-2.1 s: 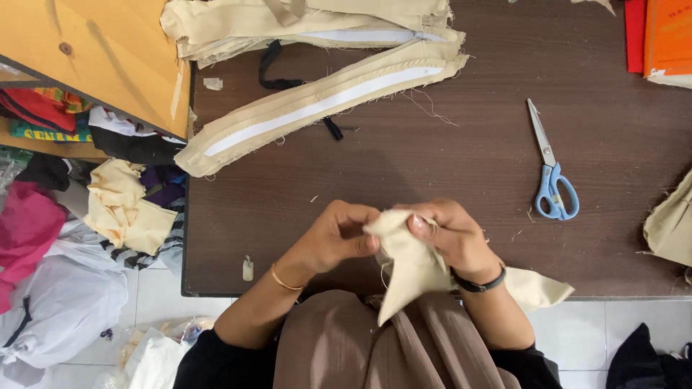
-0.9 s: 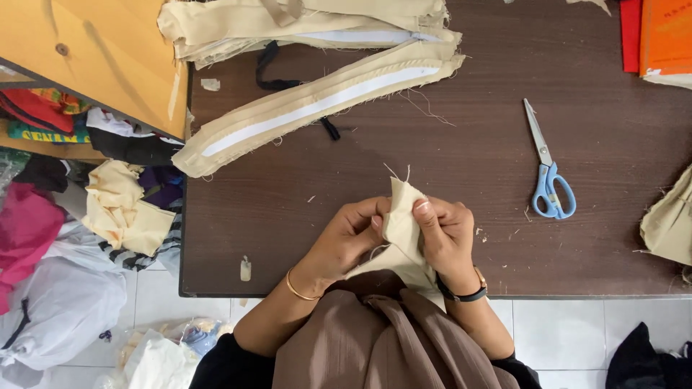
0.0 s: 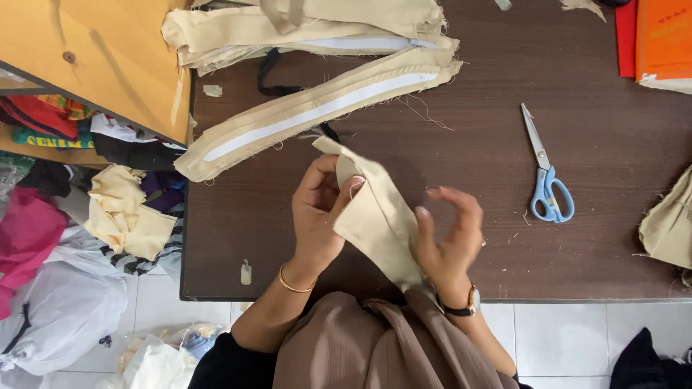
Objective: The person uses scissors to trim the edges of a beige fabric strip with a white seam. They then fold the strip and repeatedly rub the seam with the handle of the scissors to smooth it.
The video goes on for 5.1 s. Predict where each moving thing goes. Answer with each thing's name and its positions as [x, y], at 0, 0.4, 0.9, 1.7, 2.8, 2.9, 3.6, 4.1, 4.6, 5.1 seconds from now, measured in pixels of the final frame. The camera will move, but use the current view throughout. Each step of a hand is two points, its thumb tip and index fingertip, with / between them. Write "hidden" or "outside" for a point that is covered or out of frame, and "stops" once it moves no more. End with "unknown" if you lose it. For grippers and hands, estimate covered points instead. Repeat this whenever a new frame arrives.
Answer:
beige fabric strip: [384, 232] [423, 213] [434, 216] [429, 214] [475, 153] [459, 157] [465, 145] [467, 124] [453, 113] [446, 120]
blue-handled scissors: [544, 170] [544, 170] [544, 170] [544, 170] [544, 170] [544, 170] [549, 168] [551, 203] [543, 204] [445, 168]
left hand: [357, 179]/[352, 173] [401, 177]/[384, 149] [403, 164]/[354, 119] [406, 156]/[402, 146] [419, 241]/[394, 171] [404, 224]/[389, 181] [383, 192]/[400, 181] [417, 175]/[423, 141] [400, 218]/[400, 182] [400, 224]/[407, 184]
right hand: [422, 210]/[444, 190] [423, 246]/[420, 251] [459, 227]/[448, 239] [456, 226]/[444, 240] [507, 119]/[530, 120] [491, 126]/[520, 123] [537, 191]/[524, 171] [536, 225]/[541, 201] [527, 195]/[540, 198] [414, 168]/[444, 139]

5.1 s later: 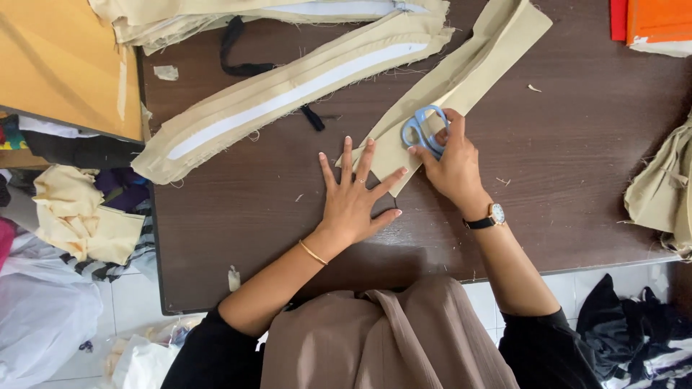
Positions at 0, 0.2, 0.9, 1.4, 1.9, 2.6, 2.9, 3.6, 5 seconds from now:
beige fabric strip: [446, 95] [442, 90] [436, 85] [435, 83] [437, 88] [447, 85] [442, 81] [437, 79] [430, 78]
blue-handled scissors: [446, 149] [438, 146] [431, 139] [399, 173] [416, 149] [425, 154] [415, 185] [446, 146] [440, 135]
left hand: [399, 212]/[405, 169] [398, 213]/[405, 170] [396, 216]/[401, 172] [395, 216]/[395, 179] [396, 216]/[398, 176] [406, 219]/[408, 166] stops
right hand: [411, 150]/[442, 116] [410, 149]/[434, 131] [401, 141]/[428, 128] [375, 178]/[395, 159] [395, 154]/[417, 132] [410, 151]/[405, 119] [402, 181]/[396, 162] [424, 140]/[425, 126] [417, 139]/[416, 131]

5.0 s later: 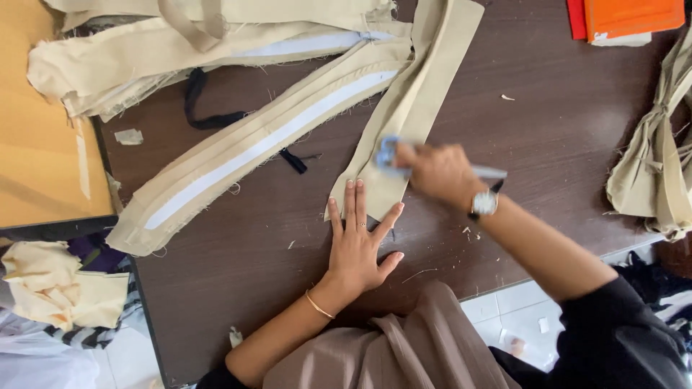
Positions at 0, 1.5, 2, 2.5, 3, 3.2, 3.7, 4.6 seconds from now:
beige fabric strip: [409, 108] [423, 145] [422, 146] [420, 145] [411, 177] stops
blue-handled scissors: [427, 162] [434, 215] [437, 208] [433, 207] [446, 195] [443, 203] [449, 198] [432, 210]
left hand: [402, 255]/[400, 202] [415, 257]/[415, 209] [414, 258]/[416, 214] [415, 259]/[415, 217] [402, 252]/[392, 242] [418, 261]/[415, 214] [416, 257]/[411, 211] [416, 264]/[408, 225]
right hand: [404, 167]/[402, 159] [413, 219]/[413, 206] [419, 213]/[408, 200] [418, 213]/[406, 202] [417, 191]/[423, 180] [420, 207]/[421, 188] [429, 198]/[420, 187] [421, 213]/[405, 200]

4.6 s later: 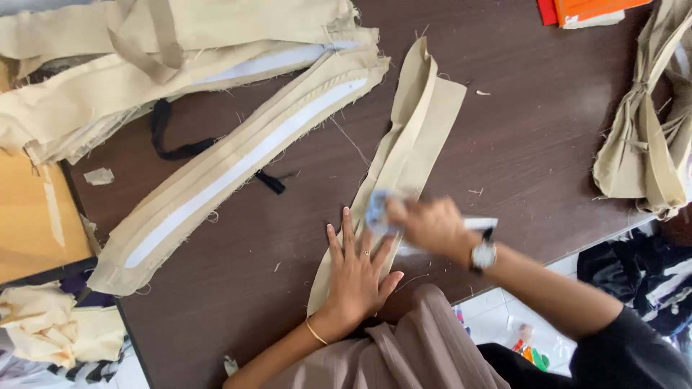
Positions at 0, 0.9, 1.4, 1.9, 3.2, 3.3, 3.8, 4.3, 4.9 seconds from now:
beige fabric strip: [389, 190] [394, 195] [394, 196] [379, 219] [383, 216] [383, 215] [383, 214] [384, 214] [388, 209]
blue-handled scissors: [416, 218] [445, 188] [439, 191] [441, 207] [447, 193] [446, 191] [451, 174] [452, 152] [469, 135]
left hand: [404, 276]/[394, 236] [400, 278]/[398, 230] [400, 278]/[400, 231] [395, 264]/[397, 227] [402, 269]/[400, 224] stops
right hand: [405, 222]/[388, 211] [419, 188]/[421, 172] [416, 192]/[415, 183] [413, 205]/[423, 195] [417, 197]/[417, 183] [420, 200]/[416, 183] [420, 176]/[425, 168] [435, 156]/[425, 142] [448, 133]/[450, 117]

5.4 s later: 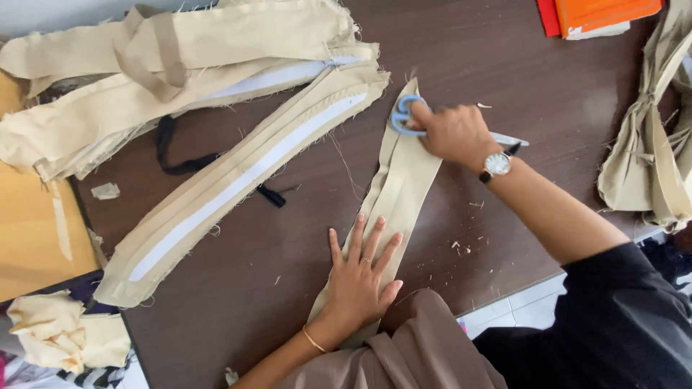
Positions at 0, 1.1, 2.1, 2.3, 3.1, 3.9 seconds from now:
blue-handled scissors: [446, 126] [421, 242] [416, 255] [429, 210] [411, 239] [419, 181]
left hand: [399, 282]/[400, 232] [378, 255]/[364, 217] [396, 276]/[361, 213] [397, 274]/[362, 214] [373, 303]/[365, 264] [372, 336]/[373, 299]
right hand: [416, 123]/[421, 111] [399, 249]/[394, 240] [397, 259]/[386, 242] [414, 210]/[408, 203] [391, 233]/[396, 231] [411, 179]/[418, 177]

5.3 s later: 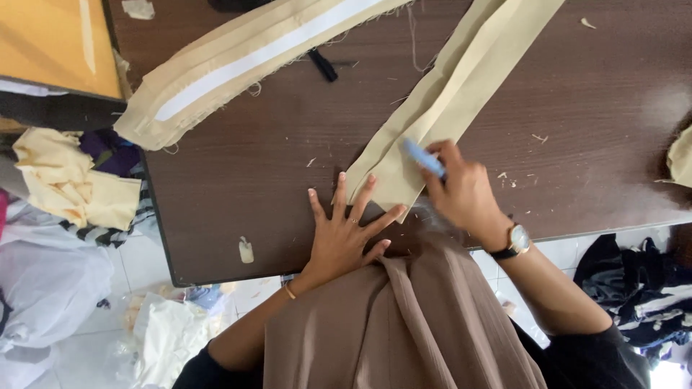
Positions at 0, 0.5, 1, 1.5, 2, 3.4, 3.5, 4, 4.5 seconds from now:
beige fabric strip: [452, 92] [443, 93] [449, 85] [451, 90] [455, 82] [445, 102] [440, 109] [474, 95] outside
blue-handled scissors: [441, 173] [424, 189] [409, 207] [442, 166] [473, 120] outside outside [621, 145] [621, 141]
left hand: [389, 236]/[406, 207] [396, 239]/[409, 201] [398, 240]/[403, 202] [398, 240]/[411, 201] [399, 238]/[413, 200] [402, 237]/[393, 189] [396, 250]/[389, 193] [385, 196]/[410, 192] outside
right hand: [422, 174]/[427, 154] [403, 185]/[412, 171] [389, 206]/[403, 201] [422, 161]/[435, 150] [452, 110]/[467, 110] outside outside [613, 128]/[632, 136] [610, 124]/[632, 131]

